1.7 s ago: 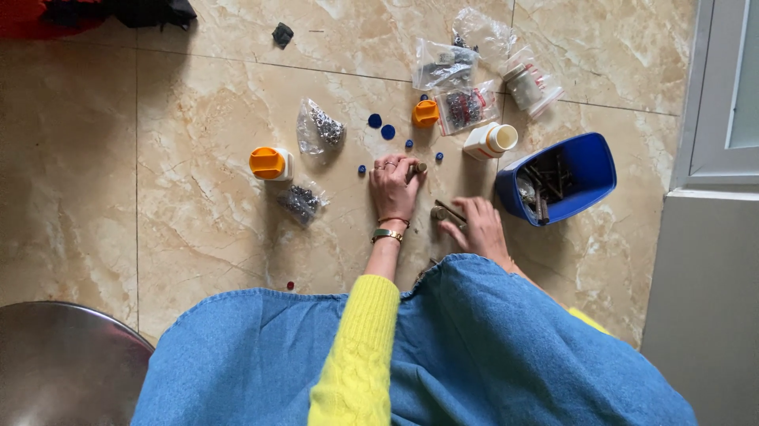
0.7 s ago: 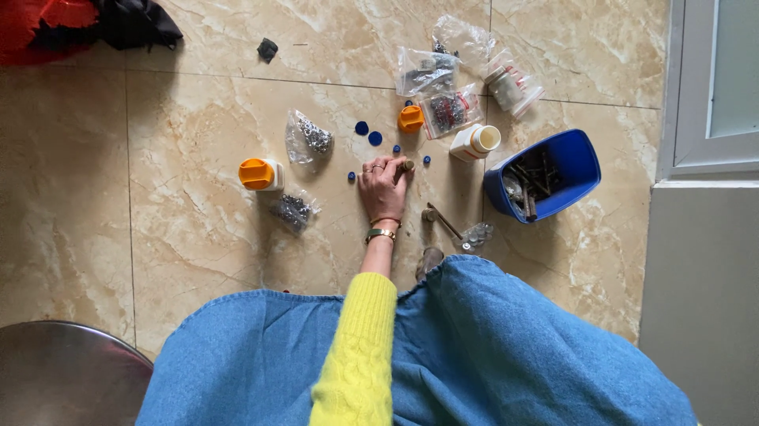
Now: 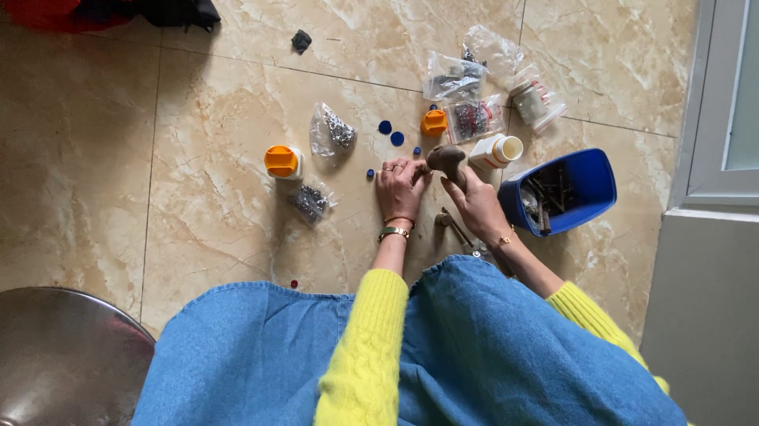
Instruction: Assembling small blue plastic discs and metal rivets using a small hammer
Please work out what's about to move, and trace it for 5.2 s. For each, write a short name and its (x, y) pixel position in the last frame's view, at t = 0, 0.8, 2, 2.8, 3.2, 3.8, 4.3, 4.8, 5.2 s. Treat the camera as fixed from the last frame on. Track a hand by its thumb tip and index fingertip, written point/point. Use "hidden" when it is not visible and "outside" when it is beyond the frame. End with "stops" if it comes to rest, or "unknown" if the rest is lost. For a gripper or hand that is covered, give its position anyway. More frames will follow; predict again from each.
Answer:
small hammer: (447, 163) (440, 167) (441, 255) stops
thin metal punch rod: (457, 227) (457, 227) (457, 227) (452, 218) (455, 201) (443, 187) (440, 187) (453, 208) (453, 208)
hollow brass die: (422, 169) (418, 169) (437, 190) (427, 174) (420, 169) (426, 175) (424, 177) (429, 176) (431, 175)
small brass die plunger: (425, 167) hidden (441, 188) (466, 184) stops
left hand: (433, 174)/(425, 166) (429, 173)/(424, 164) (439, 195)/(439, 185) (430, 180)/(425, 173) (428, 176)/(419, 161) (420, 172)/(422, 169) (425, 174)/(420, 169) (431, 184)/(431, 171) (414, 180)/(415, 166)
right hand: (439, 181)/(450, 180) (436, 188)/(448, 189) (439, 196)/(439, 184) (458, 231)/(463, 226) (464, 220)/(465, 213) (454, 201)/(455, 197) (448, 198)/(449, 195) (464, 221)/(465, 215) (465, 219)/(464, 209)

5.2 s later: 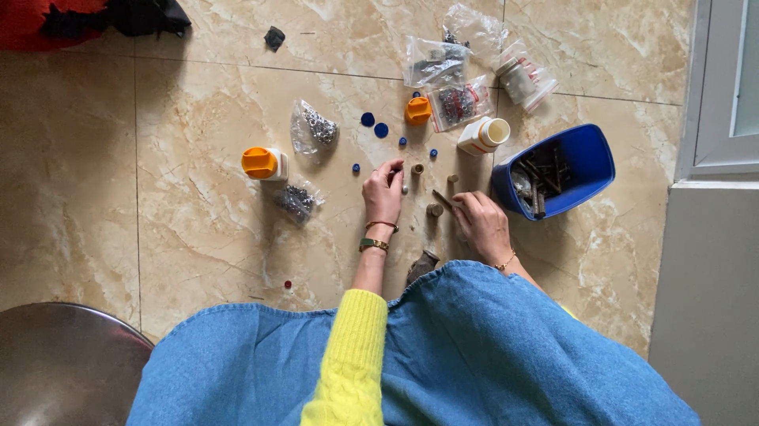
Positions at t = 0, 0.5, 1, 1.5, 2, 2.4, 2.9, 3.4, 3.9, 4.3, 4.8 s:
flat blue disc: (381, 130) (381, 130) (381, 130) (381, 130) (381, 130) (386, 131) (412, 140) (416, 137) (422, 175) stops
small blue button: (433, 153) (433, 153) (433, 153) (408, 150) (404, 160) stops
left hand: (402, 175)/(402, 161) (376, 169)/(375, 162) (381, 177)/(369, 157) (377, 178)/(367, 157) (376, 181)/(361, 158) (377, 177)/(359, 158) (399, 171)/(396, 159) (397, 172)/(395, 162) (418, 174)/(413, 174) (419, 176)/(415, 175) (401, 169)/(400, 169)
right hand: (457, 212)/(455, 201) (431, 182)/(430, 164) (424, 177)/(425, 164) (412, 158)/(405, 145) (420, 96)/(429, 91) (391, 129)/(393, 124) (430, 167)/(431, 164) (424, 144)/(426, 142) (432, 176)/(433, 179) (448, 181)/(446, 175) (464, 185)/(467, 173)

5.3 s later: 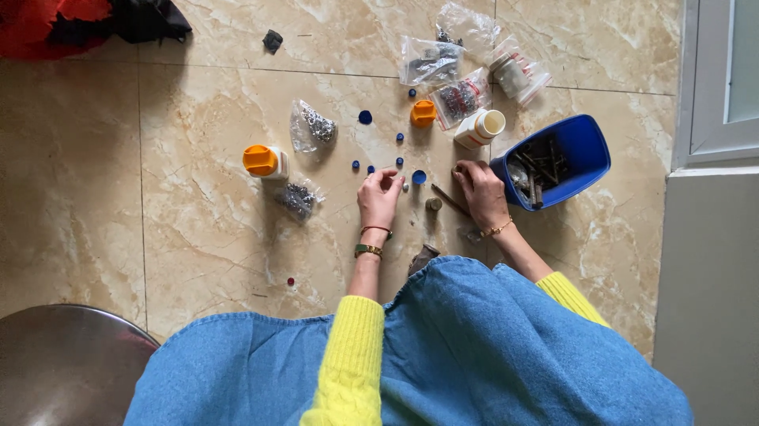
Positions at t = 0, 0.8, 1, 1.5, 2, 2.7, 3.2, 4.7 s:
small silver metal cap: (406, 186) hidden hidden hidden hidden hidden (406, 187) (420, 176)
left hand: (404, 179)/(397, 175) (416, 179)/(412, 179) (415, 181)/(411, 180) (420, 179)/(412, 180) (419, 174)/(410, 174) (414, 178)/(410, 179) (409, 196)/(406, 186) (413, 171)/(411, 172)

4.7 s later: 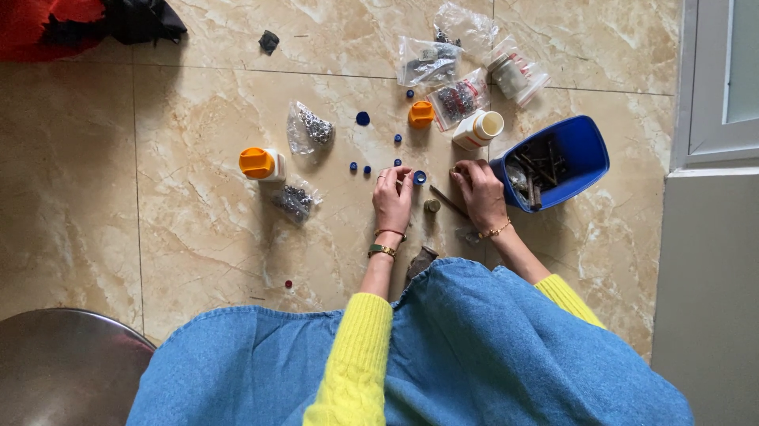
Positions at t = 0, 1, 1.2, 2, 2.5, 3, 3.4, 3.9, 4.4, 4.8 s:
left hand: (413, 173)/(411, 174) (417, 180)/(415, 178) (417, 180)/(414, 177) (417, 181)/(415, 178) (425, 191)/(414, 176) stops
right hand: (454, 175)/(457, 166) (430, 178)/(433, 171) (431, 178)/(434, 171) (424, 179)/(428, 171) (429, 176)/(433, 168) (426, 178)/(430, 170) stops

